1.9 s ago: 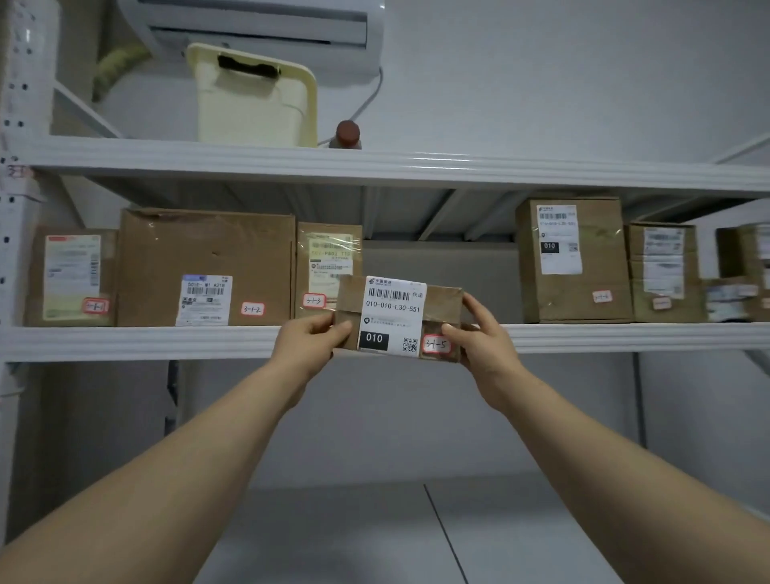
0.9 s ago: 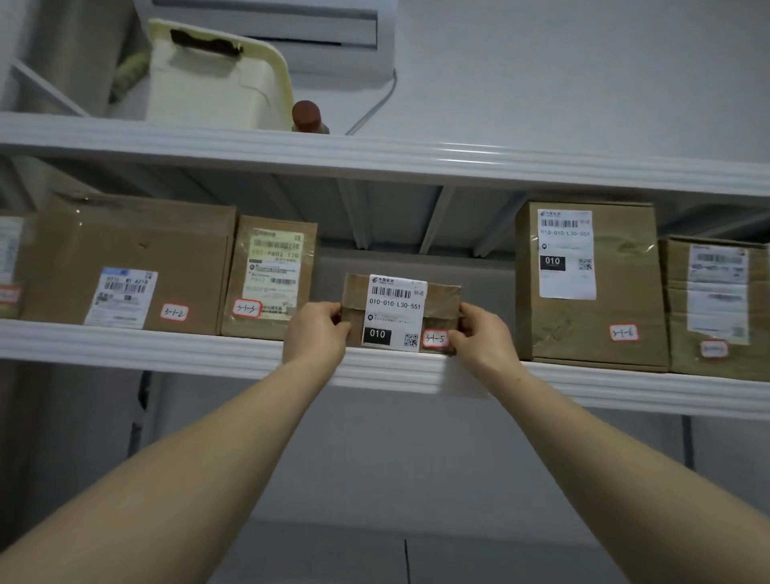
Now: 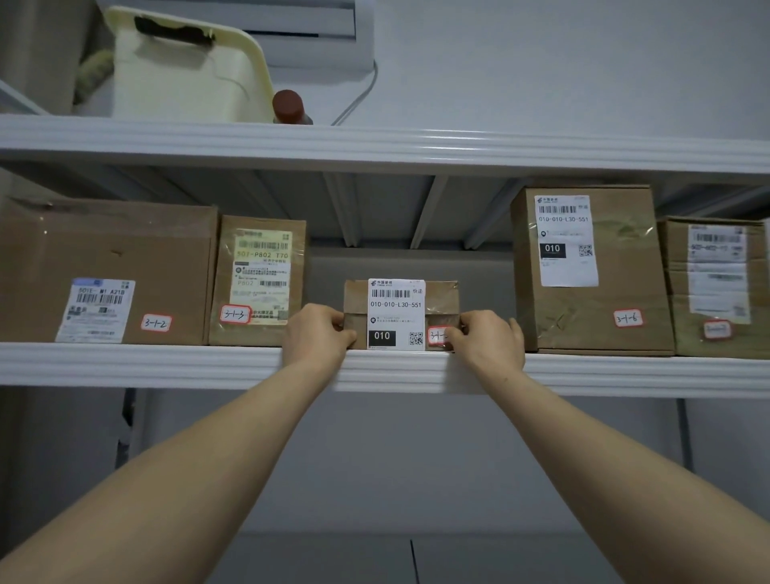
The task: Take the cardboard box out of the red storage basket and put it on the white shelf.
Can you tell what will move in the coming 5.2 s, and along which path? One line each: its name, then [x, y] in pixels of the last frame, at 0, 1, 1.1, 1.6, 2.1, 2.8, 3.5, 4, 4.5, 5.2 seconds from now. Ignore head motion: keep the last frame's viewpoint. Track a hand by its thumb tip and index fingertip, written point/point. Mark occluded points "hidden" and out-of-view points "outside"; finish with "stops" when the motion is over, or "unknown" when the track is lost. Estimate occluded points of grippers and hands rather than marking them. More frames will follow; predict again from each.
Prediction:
left hand: [349, 330]/[348, 328] [349, 334]/[351, 340] [349, 332]/[347, 341] [304, 354]/[309, 317] [29, 546]/[52, 473] outside [111, 417]/[135, 356] [86, 492]/[107, 432] unknown
right hand: [458, 324]/[457, 342] [467, 329]/[475, 353] [470, 326]/[474, 350] [400, 349]/[391, 320] [115, 556]/[152, 465] outside [210, 404]/[242, 353] [168, 479]/[187, 427] unknown

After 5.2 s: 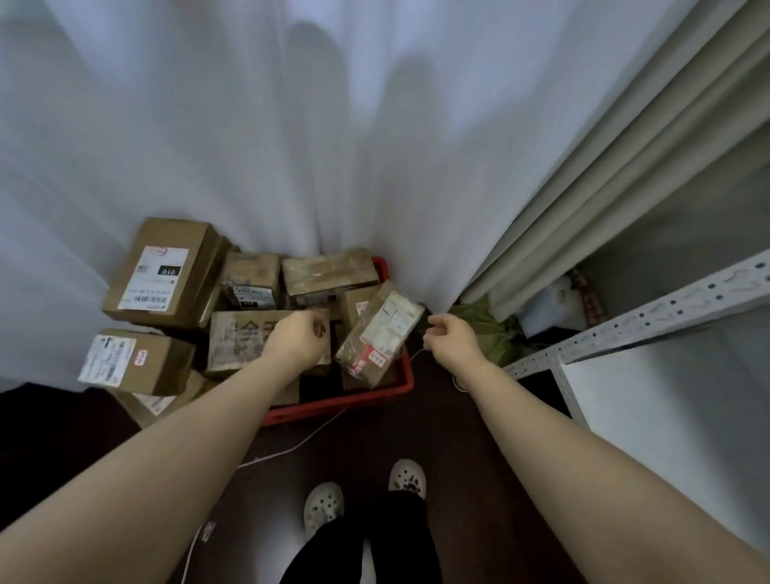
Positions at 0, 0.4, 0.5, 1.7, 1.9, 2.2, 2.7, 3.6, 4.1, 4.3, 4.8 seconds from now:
shiny taped cardboard box with red tape: [380, 334] [380, 334] [383, 336] [556, 193] outside hidden hidden hidden hidden hidden hidden
left hand: [321, 337]/[322, 324] [352, 331]/[343, 311] [363, 324]/[354, 310] [547, 209]/[514, 188] outside unknown
right hand: [429, 339]/[430, 323] [409, 344]/[418, 336] [403, 341]/[410, 340] [649, 226]/[646, 207] outside unknown

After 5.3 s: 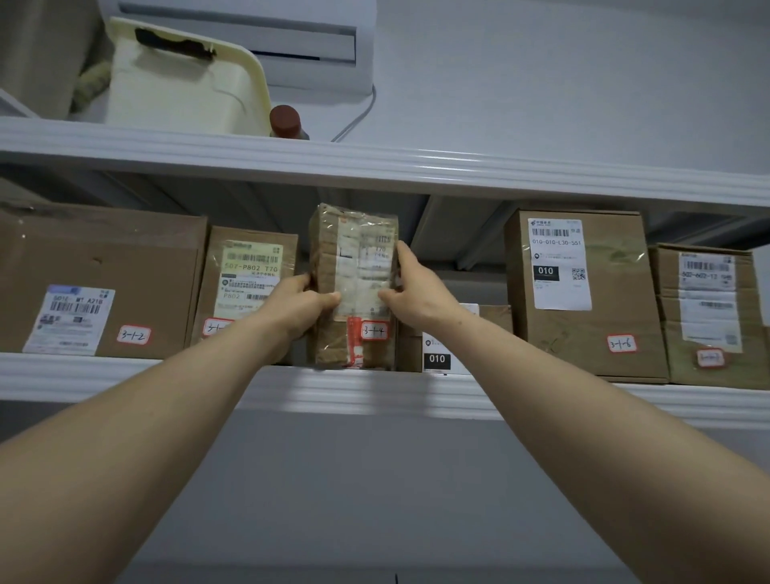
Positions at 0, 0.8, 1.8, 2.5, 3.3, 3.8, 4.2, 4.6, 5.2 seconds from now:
small flat cardboard box with white 010 label: [455, 338] [455, 338] [446, 337] [467, 341] [440, 353] hidden hidden hidden hidden
shiny taped cardboard box with red tape: [354, 289] [341, 294] [336, 294] [345, 294] [335, 301] hidden hidden hidden hidden
left hand: [341, 297]/[339, 286] [315, 328]/[308, 279] [356, 331]/[372, 317] [372, 377]/[374, 362] outside/[13, 476] unknown
right hand: [380, 287]/[383, 242] [344, 324]/[348, 263] [445, 316]/[439, 279] [405, 371]/[396, 329] [76, 566]/[120, 471] unknown

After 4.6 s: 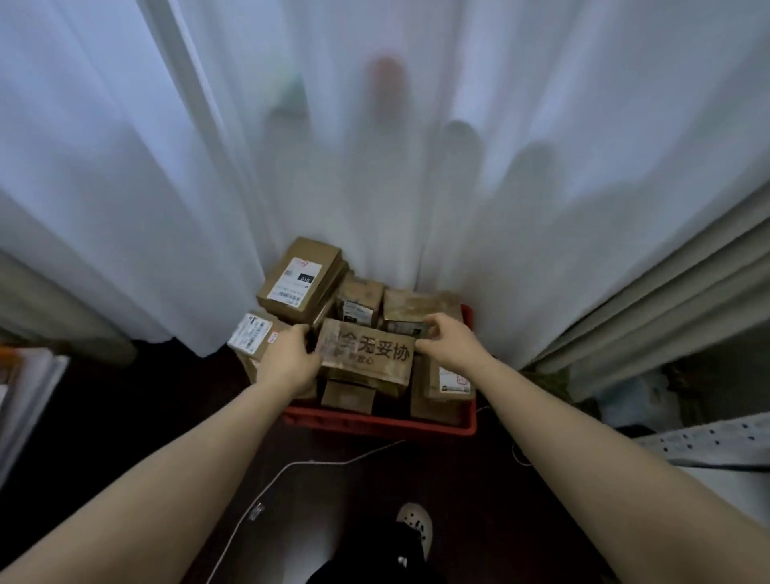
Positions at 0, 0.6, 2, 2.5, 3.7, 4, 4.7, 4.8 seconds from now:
tall brown cardboard box with white 010 label: [301, 278] [297, 272] [386, 311] [492, 382] outside outside hidden hidden
left hand: [319, 351]/[309, 329] [257, 297]/[263, 287] [341, 293]/[332, 269] [477, 402]/[484, 359] outside outside unknown
right hand: [414, 339]/[423, 315] [330, 297]/[332, 296] [425, 326]/[427, 304] [606, 368]/[631, 306] outside outside unknown

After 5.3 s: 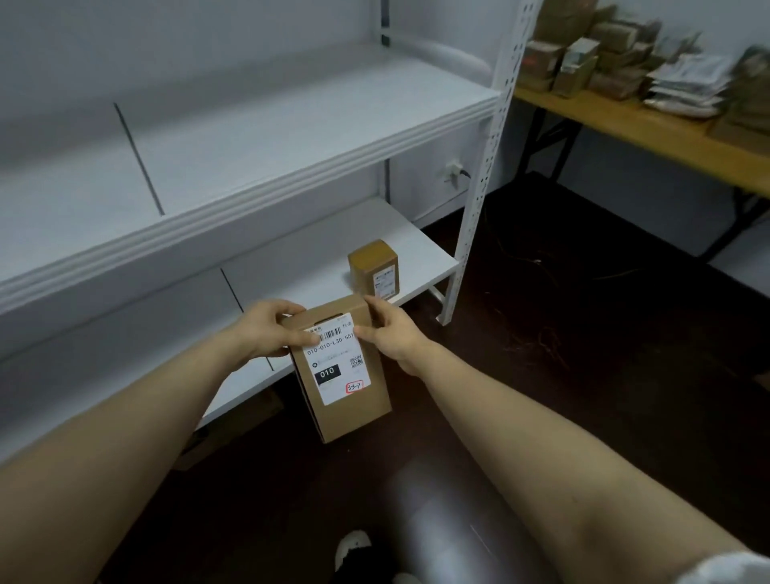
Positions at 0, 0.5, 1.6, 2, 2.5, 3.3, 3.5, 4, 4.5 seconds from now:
tall brown cardboard box with white 010 label: [340, 367] [348, 327] [417, 346] [421, 335] [416, 327] [416, 330] [418, 339] [412, 345] [408, 325]
left hand: [319, 340]/[312, 319] [337, 318]/[321, 302] [399, 341]/[382, 315] [361, 304]/[361, 279] [362, 296]/[364, 268] [366, 314]/[366, 294] [372, 323]/[372, 307] [371, 329]/[373, 321] [366, 288]/[363, 259]
right hand: [357, 331]/[360, 299] [398, 319]/[398, 306] [424, 331]/[420, 309] [430, 311]/[442, 297] [430, 302]/[442, 300] [432, 306]/[440, 307] [435, 316]/[445, 319] [428, 321]/[440, 321] [427, 303]/[437, 306]

